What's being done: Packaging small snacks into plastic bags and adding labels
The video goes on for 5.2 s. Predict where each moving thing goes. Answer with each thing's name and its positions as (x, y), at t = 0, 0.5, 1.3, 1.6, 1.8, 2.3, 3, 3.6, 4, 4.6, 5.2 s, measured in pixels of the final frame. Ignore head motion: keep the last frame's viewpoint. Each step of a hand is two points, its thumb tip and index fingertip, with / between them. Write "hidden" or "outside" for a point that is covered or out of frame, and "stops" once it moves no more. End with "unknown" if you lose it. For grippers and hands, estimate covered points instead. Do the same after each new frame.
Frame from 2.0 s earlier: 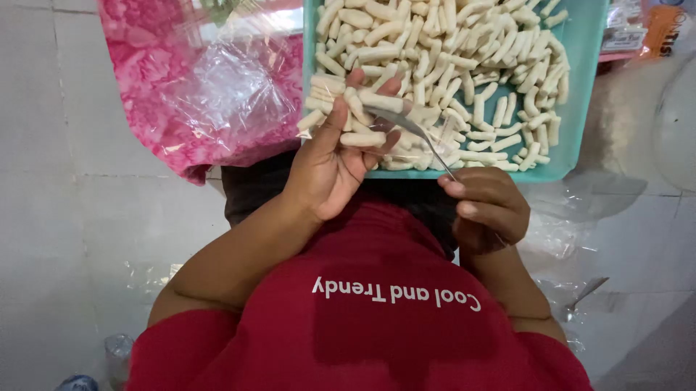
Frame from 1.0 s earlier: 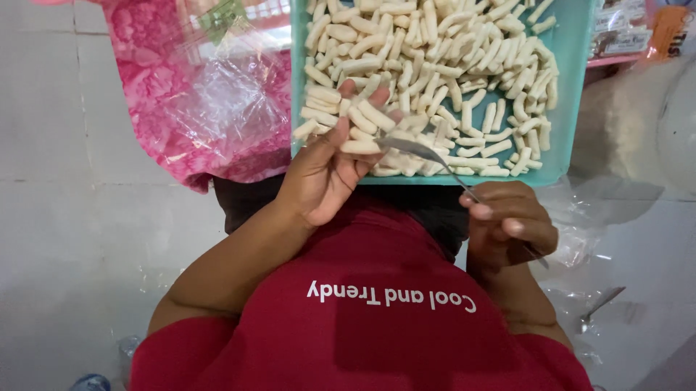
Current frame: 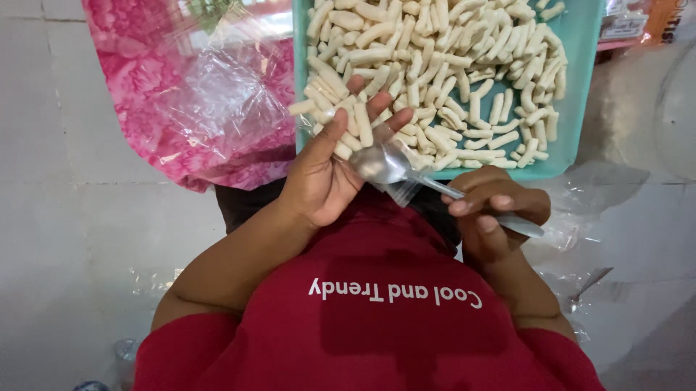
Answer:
clear plastic bag of snack sticks: (350, 127) (322, 116) (329, 110) (338, 93) (345, 89) (377, 93) (341, 77) (312, 68) (320, 68) (363, 83) (420, 130)
metal spoon: (440, 188) (557, 115) (509, 125) (540, 124) (531, 122) (473, 137) (574, 102) (502, 94) (532, 95) (565, 127) (475, 105)
left hand: (340, 116)/(361, 79) (290, 104)/(315, 61) (299, 98)/(318, 59) (302, 78)/(322, 46) (315, 75)/(347, 45) (341, 80)/(377, 52) (292, 66)/(346, 41) (261, 63)/(309, 27) (271, 63)/(308, 32) (315, 68)/(358, 46) (394, 99)/(432, 100)
right hand: (482, 219)/(501, 203) (590, 129)/(603, 115) (563, 117)/(576, 89) (608, 114)/(632, 83) (600, 112)/(627, 79) (516, 219)/(503, 204) (661, 130)/(664, 102) (553, 87)/(550, 70) (600, 89)/(610, 68) (586, 217)/(635, 193) (472, 194)/(557, 144)

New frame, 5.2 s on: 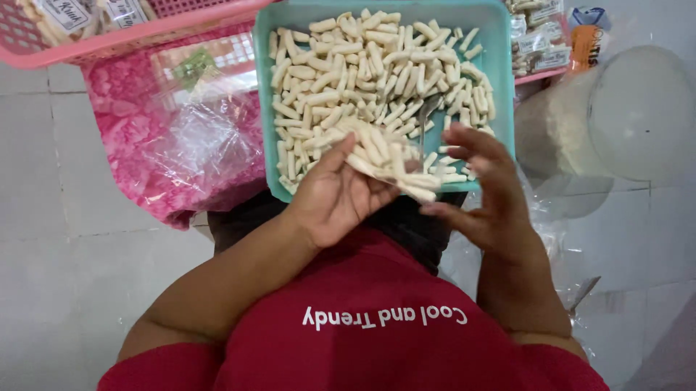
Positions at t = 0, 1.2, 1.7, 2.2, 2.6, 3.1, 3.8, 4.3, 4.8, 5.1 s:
clear plastic bag of snack sticks: (375, 161) (413, 161) (424, 160) (460, 174) (430, 160) (385, 167) (368, 168) stops
left hand: (348, 137)/(383, 135) outside/(351, 383) unknown
right hand: (424, 211)/(468, 159) (466, 149)/(477, 149) (488, 143)/(498, 148) (534, 157)/(526, 159) (494, 152)/(499, 151) (416, 142)/(428, 133) (396, 156)/(403, 135) (411, 155)/(427, 118) (379, 168)/(381, 150) (374, 170)/(379, 155)

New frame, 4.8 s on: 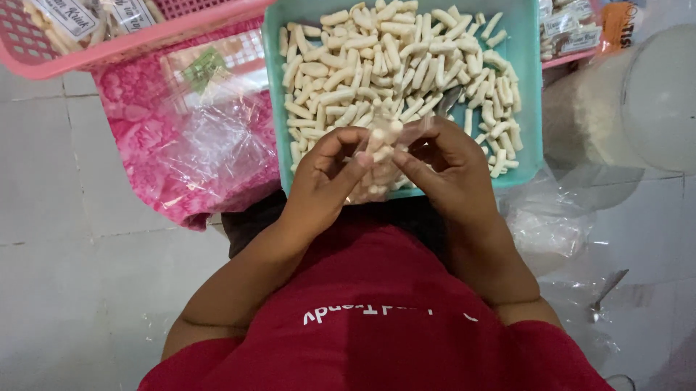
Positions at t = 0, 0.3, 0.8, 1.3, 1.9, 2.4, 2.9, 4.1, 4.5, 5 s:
clear plastic bag of snack sticks: (381, 154) (382, 157) (375, 167) (378, 172) (378, 175) (385, 168) (401, 174) (318, 82) (315, 82) (300, 84)
left hand: (372, 159)/(375, 142) (372, 152)/(375, 137) (370, 155)/(369, 153) (382, 163)/(377, 157) (374, 152)/(376, 145) (374, 154)/(380, 157) (412, 197)/(392, 200) (341, 148)/(334, 121) (331, 144)/(328, 130) (316, 150)/(313, 132)
right hand: (394, 161)/(396, 141) (388, 163)/(394, 147) (391, 162)/(392, 154) (397, 150)/(391, 143) (399, 151)/(398, 138) (407, 148)/(404, 148) (431, 159)/(434, 151) unknown

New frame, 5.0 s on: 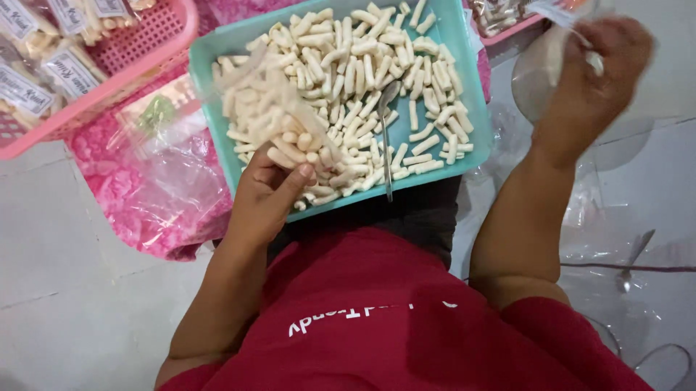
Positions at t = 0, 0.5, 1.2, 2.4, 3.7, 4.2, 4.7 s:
clear plastic bag of snack sticks: (277, 114) (286, 121) (291, 108) (339, 141) (335, 127) (322, 138) (325, 147)
white Warisan Kriuk paper label: (557, 15) (503, 90) (392, 124) (337, 121) (417, 72) (448, 84) (386, 117)
left hand: (304, 174)/(300, 156) (309, 171)/(303, 139) (299, 147)/(279, 119) (347, 183)/(329, 148) (325, 175)/(308, 141) (301, 168)/(299, 162) (323, 174)/(304, 155)
right hand: (565, 34)/(579, 30) (523, 101)/(536, 105) (418, 132)/(411, 125) (363, 157)/(359, 138) (458, 87)/(448, 56) (499, 106)/(478, 78) (382, 151)/(387, 138)

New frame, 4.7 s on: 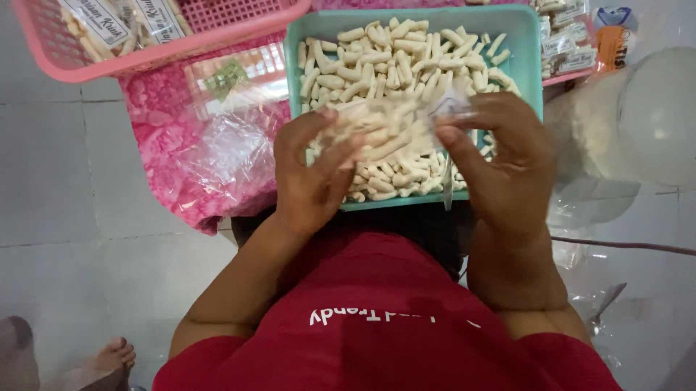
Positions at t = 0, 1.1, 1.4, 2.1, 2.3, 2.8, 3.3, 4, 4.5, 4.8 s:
clear plastic bag of snack sticks: (381, 128) (370, 130) (363, 139) (367, 149) (366, 149) (370, 157) (375, 160) (372, 163) (377, 165) (384, 160)
white Warisan Kriuk paper label: (451, 108) (433, 98) (415, 122) (415, 137) (403, 140) (404, 156) (404, 159) (407, 160) (417, 165) (410, 158)
left hand: (360, 158)/(358, 132) (340, 167)/(331, 138) (340, 167)/(334, 136) (341, 165)/(333, 142) (343, 165)/(334, 142) (347, 169)/(338, 139) (352, 173)/(340, 139) (360, 179)/(339, 137) (364, 178)/(342, 136) (363, 175)/(350, 135)
right hand: (438, 138)/(448, 125) (464, 109)/(467, 88) (461, 117)/(437, 103) (452, 159)/(426, 144) (430, 165)/(407, 150) (422, 178)/(402, 159) (434, 184)/(412, 154) (419, 186)/(400, 175) (439, 190)/(432, 163) (416, 187)/(405, 171)

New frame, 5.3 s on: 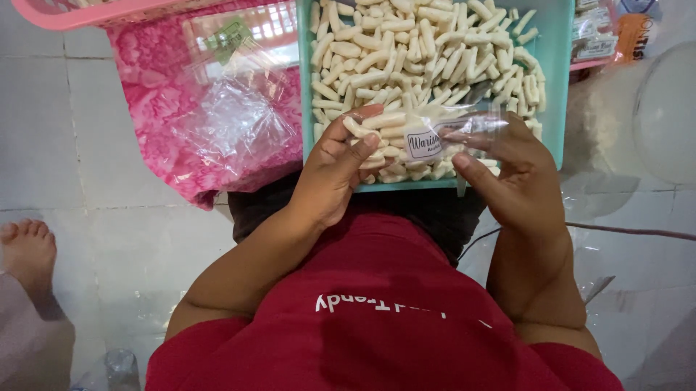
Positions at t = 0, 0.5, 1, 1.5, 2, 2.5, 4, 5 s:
white Warisan Kriuk paper label: (444, 138) (432, 136) (422, 138) (421, 133) (418, 132) (418, 139) (401, 140) (408, 150)
left hand: (374, 141)/(380, 109) (357, 127)/(371, 93) (367, 137)/(369, 95) (369, 148)/(364, 99) (378, 145)/(365, 94) (379, 145)/(366, 96) (389, 161)/(369, 96) (370, 144)/(375, 113)
right hand: (456, 165)/(448, 137) (458, 158)/(456, 135) (456, 162)/(452, 137) (451, 154)/(454, 127) (456, 154)/(455, 121) (440, 151)/(447, 125) (419, 151)/(439, 125) (439, 138)/(451, 129)

